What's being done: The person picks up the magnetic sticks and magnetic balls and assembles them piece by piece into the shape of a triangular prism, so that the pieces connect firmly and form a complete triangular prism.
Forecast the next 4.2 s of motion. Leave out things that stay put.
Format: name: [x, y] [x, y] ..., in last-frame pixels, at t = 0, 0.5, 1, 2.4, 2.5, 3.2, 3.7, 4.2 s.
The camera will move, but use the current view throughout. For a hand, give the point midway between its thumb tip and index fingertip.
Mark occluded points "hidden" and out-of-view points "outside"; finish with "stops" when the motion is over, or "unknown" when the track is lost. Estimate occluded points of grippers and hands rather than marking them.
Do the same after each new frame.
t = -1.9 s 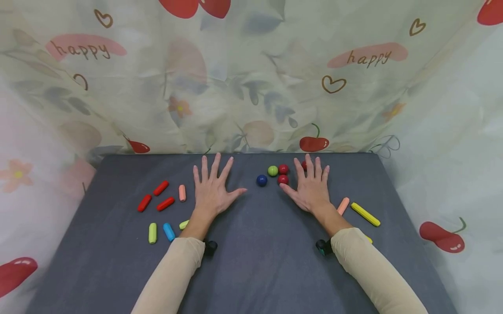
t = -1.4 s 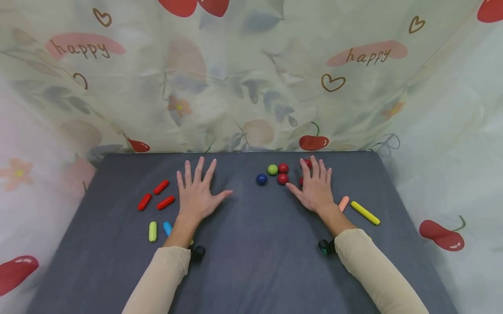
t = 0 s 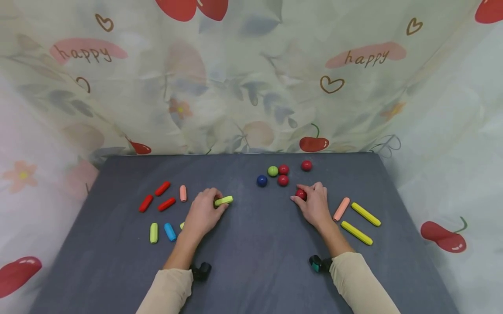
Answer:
short lime green magnetic stick: [224, 201] [257, 208] [266, 211] stops
red magnetic ball: [301, 194] [288, 206] [280, 212] stops
dark blue magnetic ball: [262, 181] [262, 181] [262, 181] [261, 181] [258, 182] [251, 213] stops
left hand: [227, 201] [257, 208] [266, 211] [263, 180] [261, 182] [253, 212] [231, 206] [198, 217]
right hand: [293, 191] [282, 204] [275, 211] stops

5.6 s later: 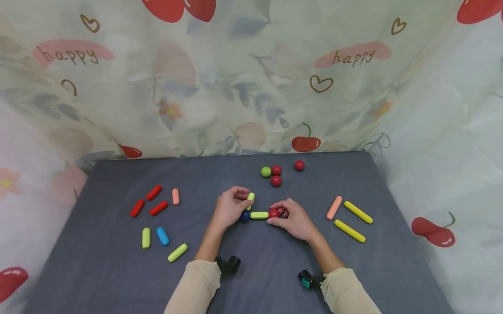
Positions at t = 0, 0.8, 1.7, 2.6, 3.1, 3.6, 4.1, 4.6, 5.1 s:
short lime green magnetic stick: [259, 215] [259, 215] [262, 220] [249, 206] [247, 199] stops
red magnetic ball: [273, 214] [274, 216] [277, 223] [249, 221] [243, 213] [243, 213] [243, 213] hidden hidden
dark blue magnetic ball: [245, 216] [245, 214] [247, 217] [249, 193] [250, 186] stops
short lime green magnetic stick: [250, 200] [249, 202] [255, 204] [261, 201] [259, 196] stops
red magnetic ball: [276, 181] [276, 181] [262, 192] [273, 208] [269, 206] stops
short lime green magnetic stick: [178, 253] [178, 253] [178, 253] [178, 253] [179, 252] [179, 250] [193, 226] [254, 206] [255, 208]
left hand: [251, 195] [247, 210] [250, 212] [250, 218] [222, 214] [185, 243] [200, 223] [256, 203] [258, 205]
right hand: [268, 212] [275, 184] [262, 191] [270, 206] stops

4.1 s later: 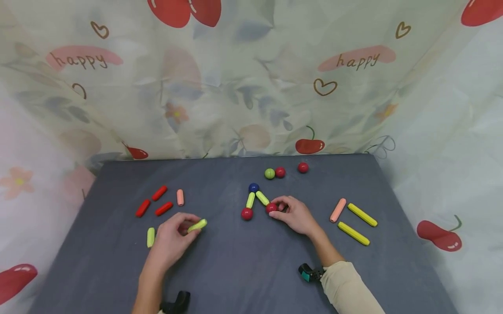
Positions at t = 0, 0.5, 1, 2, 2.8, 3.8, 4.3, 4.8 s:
short lime green magnetic stick: [197, 226] [257, 207] stops
short pink magnetic stick: [180, 197] [180, 197] [180, 197] [180, 197] [180, 197] [208, 192] [240, 200] [242, 204]
left hand: [204, 223] [259, 204] [262, 206] [251, 211] [246, 207] [211, 184] [243, 195] [247, 206]

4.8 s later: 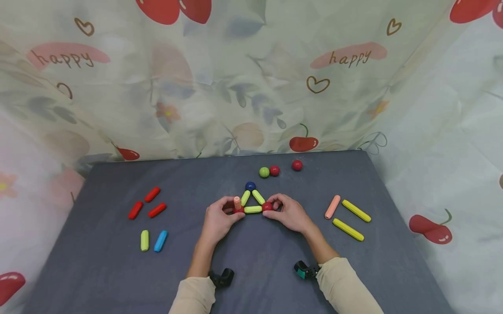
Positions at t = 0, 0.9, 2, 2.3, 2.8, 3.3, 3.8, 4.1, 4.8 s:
red magnetic ball: [239, 211] [239, 210] [239, 210] [236, 201] [240, 186] stops
dark blue magnetic ball: [251, 186] [251, 186] [256, 189] [263, 194] [262, 200] stops
short lime green magnetic stick: [259, 197] [259, 197] [261, 202] [259, 207] [248, 206] stops
red magnetic ball: [267, 207] [268, 208] [267, 215] [256, 222] [235, 211] stops
short lime green magnetic stick: [253, 209] [253, 209] [252, 213] [245, 211] [238, 198] stops
short pink magnetic stick: [237, 203] [237, 203] [238, 205] [236, 195] [241, 180] stops
lime green magnetic ball: [264, 172] [264, 179] [237, 196] [236, 186] [241, 171] stops
short blue magnetic stick: [161, 241] [161, 241] [161, 241] [161, 241] [161, 241] [163, 240] [166, 239] [172, 233] [227, 196]
left hand: [242, 205] [242, 205] [242, 205] [236, 200] [238, 207] [189, 213] [172, 227] [177, 224] [223, 191]
right hand: [266, 204] [259, 177] [252, 185] [259, 192] [257, 198] stops

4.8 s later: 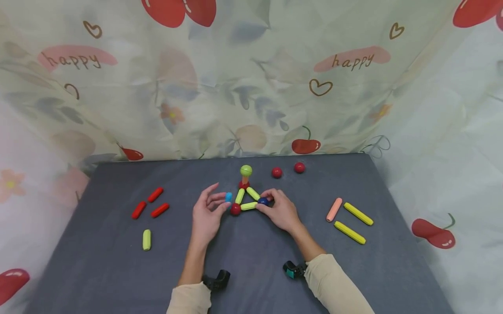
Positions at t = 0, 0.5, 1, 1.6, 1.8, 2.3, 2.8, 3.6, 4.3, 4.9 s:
short lime green magnetic stick: [253, 194] [253, 194] [253, 194] [253, 194] [253, 194] [253, 193] [252, 192] [245, 192] stops
red magnetic ball: [244, 186] [244, 186] [244, 186] [244, 186] [244, 186] [242, 187] [241, 188] [235, 202] stops
dark blue magnetic ball: [263, 201] [263, 201] [264, 203] [264, 203] hidden hidden hidden [252, 182] [247, 181] [247, 181]
short lime green magnetic stick: [249, 206] [249, 206] [249, 206] [249, 206] [249, 206] [252, 205] [254, 205] [257, 193] stops
red magnetic ball: [236, 209] [236, 209] [237, 208] [237, 209] [238, 209] [239, 210] [240, 211] [262, 205] stops
short lime green magnetic stick: [240, 196] [240, 196] [240, 196] [240, 196] [240, 196] [241, 195] [241, 194] [249, 204] stops
short pink magnetic stick: [245, 180] [245, 180] [245, 180] [245, 180] [245, 180] [245, 180] [241, 181] [234, 196] stops
lime green magnetic ball: [246, 171] [246, 171] [246, 171] [246, 171] [246, 171] [246, 171] [243, 172] [234, 188] stops
short blue magnetic stick: [229, 197] [234, 200] [235, 202] [236, 203] [235, 203] [239, 206] [243, 209] [265, 200] [265, 195] [265, 195]
red magnetic ball: [277, 173] [277, 173] [277, 173] [269, 180] [255, 186] [237, 197] [245, 199] [266, 189] stops
left hand: [225, 192] [237, 198] [239, 203] [239, 203] [239, 203] [239, 203] [245, 207] [239, 198] stops
right hand: [259, 200] [259, 200] [272, 174] [264, 179] [253, 185] [236, 196] [261, 196] [263, 204] [304, 193] [332, 202]

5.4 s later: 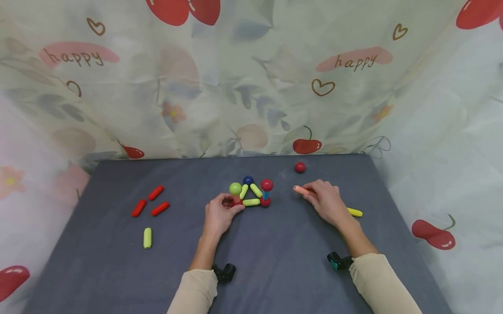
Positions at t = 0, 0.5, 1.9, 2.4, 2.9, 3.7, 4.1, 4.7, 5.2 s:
long pink magnetic stick: [302, 190] [271, 166] [251, 194] stops
short lime green magnetic stick: [147, 238] [147, 238] [147, 238] [147, 238] [147, 238] [151, 233] [191, 189] [249, 180] [252, 186]
left hand: [240, 199] [240, 200] [240, 199] [239, 199] [206, 201] [156, 227] [195, 189] [253, 180] [255, 186]
right hand: [301, 193] [269, 170] [248, 190] [259, 197] stops

